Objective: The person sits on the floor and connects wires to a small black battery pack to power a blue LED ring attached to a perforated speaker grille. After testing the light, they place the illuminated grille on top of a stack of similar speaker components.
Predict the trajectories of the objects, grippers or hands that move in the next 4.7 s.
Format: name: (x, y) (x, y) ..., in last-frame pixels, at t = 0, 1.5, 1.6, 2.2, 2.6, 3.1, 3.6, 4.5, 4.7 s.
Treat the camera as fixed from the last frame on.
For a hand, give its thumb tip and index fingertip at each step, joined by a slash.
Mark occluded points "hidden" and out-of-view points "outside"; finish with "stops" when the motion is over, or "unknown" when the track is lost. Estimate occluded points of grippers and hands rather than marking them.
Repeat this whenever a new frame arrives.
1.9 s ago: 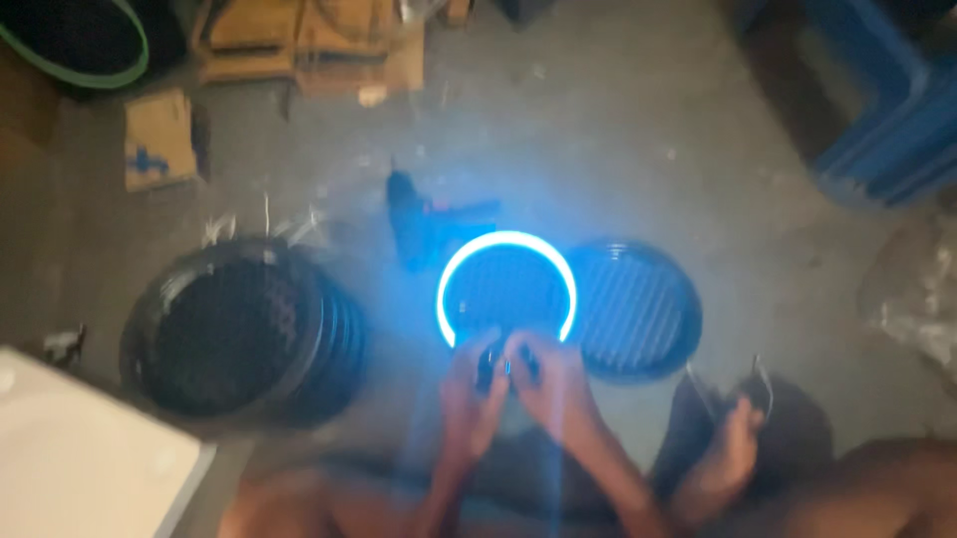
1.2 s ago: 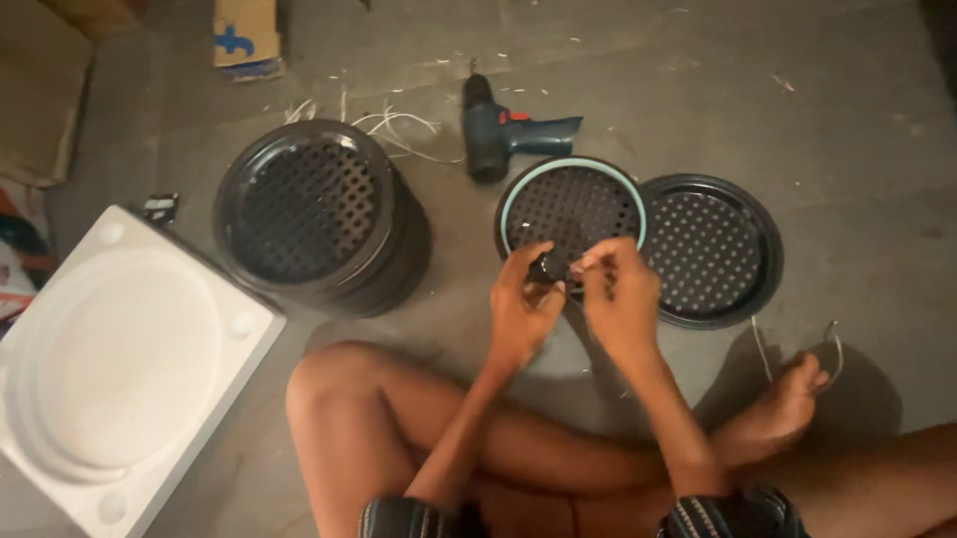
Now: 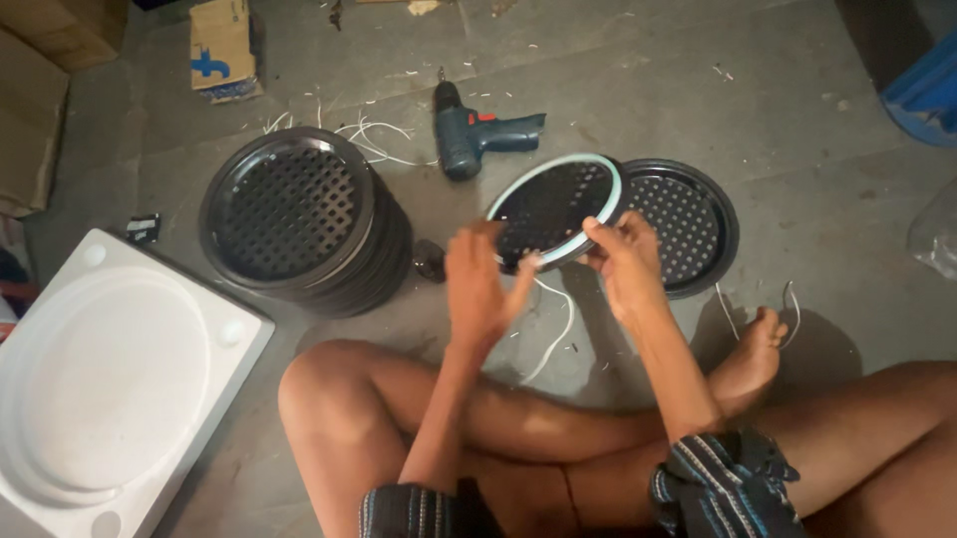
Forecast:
black perforated speaker grille with LED ring: (553, 212) (574, 208) (569, 207) (571, 205) (546, 220) (364, 200) (232, 203) (230, 234) (234, 225)
left hand: (525, 258)/(491, 228) (523, 262)/(516, 230) (521, 262)/(514, 229) (520, 260)/(513, 230) (488, 253)/(480, 257) (146, 252)/(242, 201) (205, 251)/(164, 244) (194, 234)/(176, 249) (197, 237)/(183, 234)
right hand: (595, 224)/(606, 226) (617, 201)/(613, 197) (617, 200)/(612, 199) (618, 200)/(610, 205) (590, 219)/(622, 188) (464, 208)/(453, 196) (296, 221)/(297, 215) (310, 228)/(320, 185) (339, 216)/(339, 190)

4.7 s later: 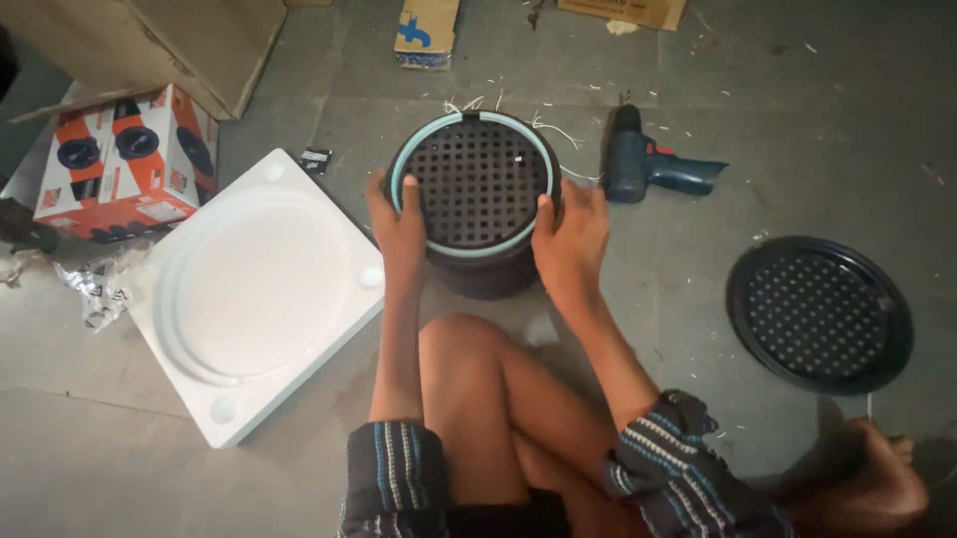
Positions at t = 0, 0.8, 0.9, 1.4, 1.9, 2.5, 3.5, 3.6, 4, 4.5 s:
black perforated speaker grille with LED ring: (818, 314) (818, 314) (792, 305) (775, 276) (725, 299) (775, 392) stops
left hand: (411, 184)/(394, 178) (538, 238)/(527, 219) (661, 300)/(663, 281) (745, 351)/(725, 301) (674, 301)/(677, 314) (702, 337)/(682, 339) (765, 244)/(763, 237) (774, 237)/(773, 232) (756, 244)/(753, 242) (746, 251)/(748, 246)
right hand: (545, 203)/(556, 180) (685, 274)/(712, 232) (798, 296)/(838, 267) (848, 286)/(851, 298) (790, 276)/(780, 269) (761, 299)/(771, 292) (768, 250)/(774, 244) (773, 248)/(777, 244) (763, 251)/(781, 239) (759, 258)/(806, 224)

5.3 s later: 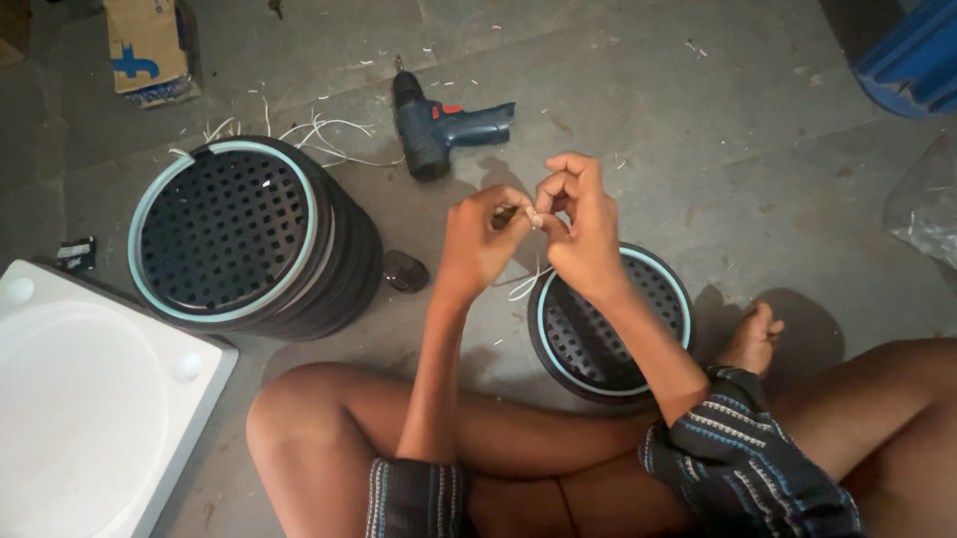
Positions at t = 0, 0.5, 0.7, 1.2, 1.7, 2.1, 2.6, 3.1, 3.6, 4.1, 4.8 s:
left hand: (526, 213)/(524, 210) (515, 212)/(516, 215) (518, 211)/(522, 214) (507, 186)/(516, 195) (500, 176)/(509, 197) (527, 198)/(527, 209) (525, 202)/(524, 224) (518, 183)/(524, 208) (531, 192)/(544, 208) (525, 202)/(520, 225) (527, 214)/(520, 229)
right hand: (535, 213)/(550, 164) (531, 215)/(541, 161) (530, 213)/(531, 168) (537, 200)/(543, 173) (532, 198)/(535, 186) (533, 207)/(526, 189) (527, 214)/(535, 207) (606, 166)/(609, 173) (541, 199)/(540, 187) (529, 214)/(539, 210) (534, 229)/(542, 225)

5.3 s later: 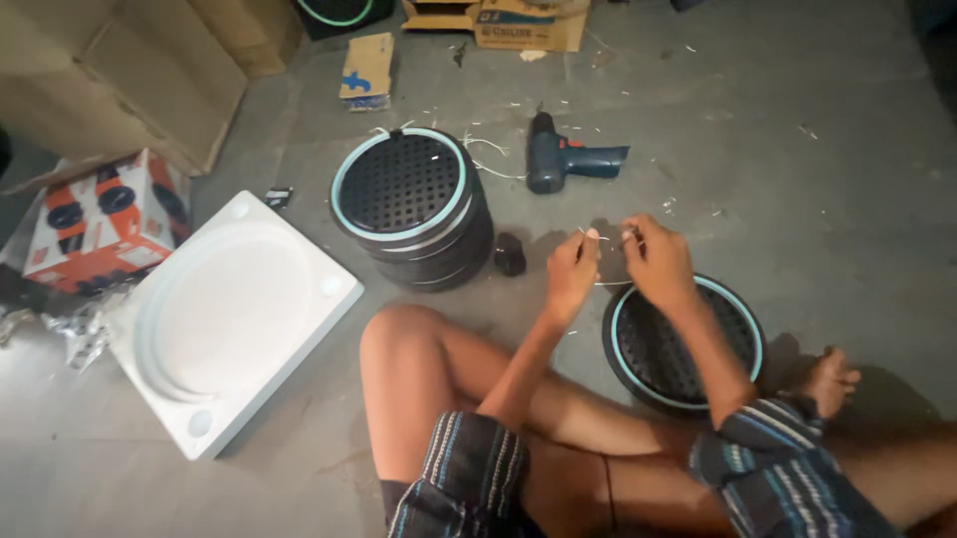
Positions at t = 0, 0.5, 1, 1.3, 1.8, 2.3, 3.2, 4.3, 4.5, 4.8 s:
left hand: (594, 233)/(595, 248) (594, 260)/(590, 271) (594, 255)/(595, 274) (587, 261)/(592, 275) (575, 253)/(572, 275) (584, 238)/(586, 259) (596, 260)/(600, 251) (597, 254)/(595, 258) (576, 238)/(590, 243) (578, 232)/(593, 225)
right hand: (624, 237)/(622, 227) (596, 272)/(603, 263) (597, 280)/(604, 268) (590, 280)/(600, 272) (636, 269)/(646, 278) (633, 227)/(622, 207) (601, 266)/(608, 252) (648, 231)/(657, 232) (710, 218)/(736, 175) (606, 236)/(600, 231)

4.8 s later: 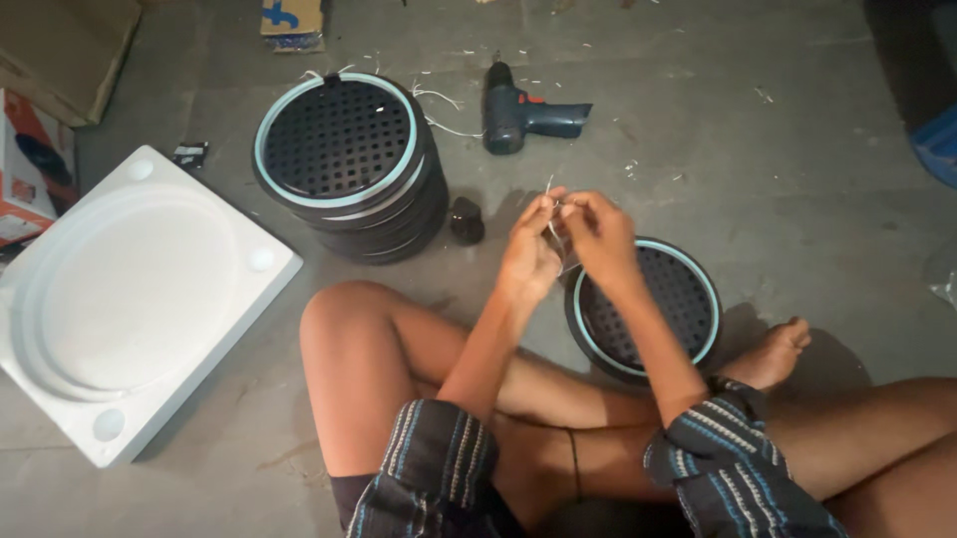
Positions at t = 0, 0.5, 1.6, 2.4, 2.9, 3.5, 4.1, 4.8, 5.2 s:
small black battery pack: (467, 220) (467, 220) (539, 211) (539, 209) (544, 207) (550, 203) stops
left hand: (542, 203)/(557, 194) (535, 203)/(541, 191) (568, 217)/(535, 197) (549, 221)/(539, 193) (552, 223)/(540, 188) (564, 213)/(542, 186) (565, 211)/(539, 184) (570, 213)/(544, 185) (571, 215)/(546, 186)
right hand: (574, 207)/(566, 202) (584, 209)/(591, 186) (588, 205)/(590, 193) (566, 216)/(576, 202) (567, 213)/(575, 204) (579, 205)/(582, 201) stops

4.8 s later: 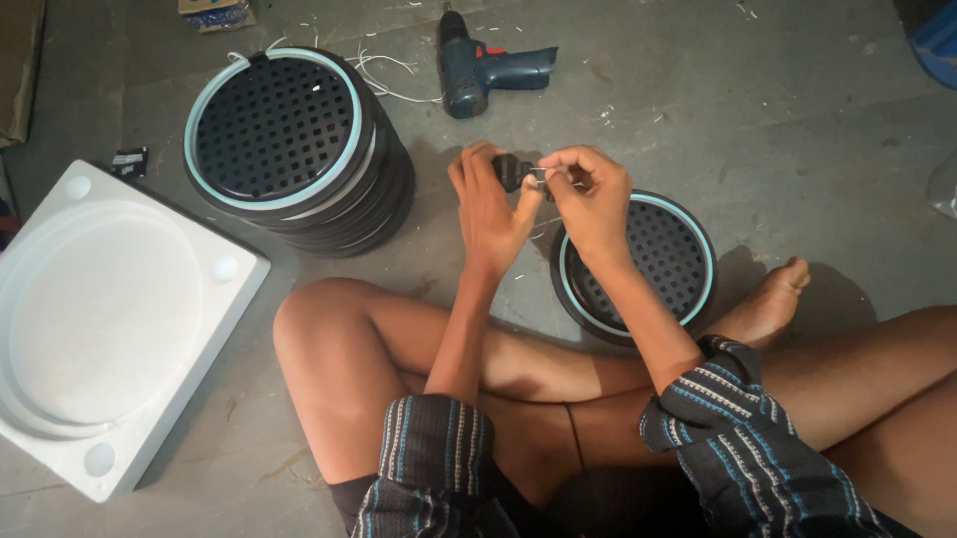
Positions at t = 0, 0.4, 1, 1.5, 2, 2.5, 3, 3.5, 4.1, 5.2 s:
small black battery pack: (513, 172) (515, 173) (518, 173) (520, 172) (511, 181) (518, 213) stops
left hand: (535, 180)/(501, 152) (536, 183)/(505, 153) (540, 183)/(508, 153) (542, 186)/(509, 156) (536, 184)/(496, 172) (527, 172)/(503, 156) (527, 175)/(521, 171) (525, 172)/(519, 169) stops
right hand: (551, 170)/(544, 164) (555, 168)/(546, 162) (548, 170)/(544, 157) (548, 173)/(552, 147) (566, 172)/(568, 147) (559, 178)/(565, 146) (544, 176)/(547, 146) (547, 175)/(545, 170) (529, 186)/(535, 166) (550, 165)/(548, 184)

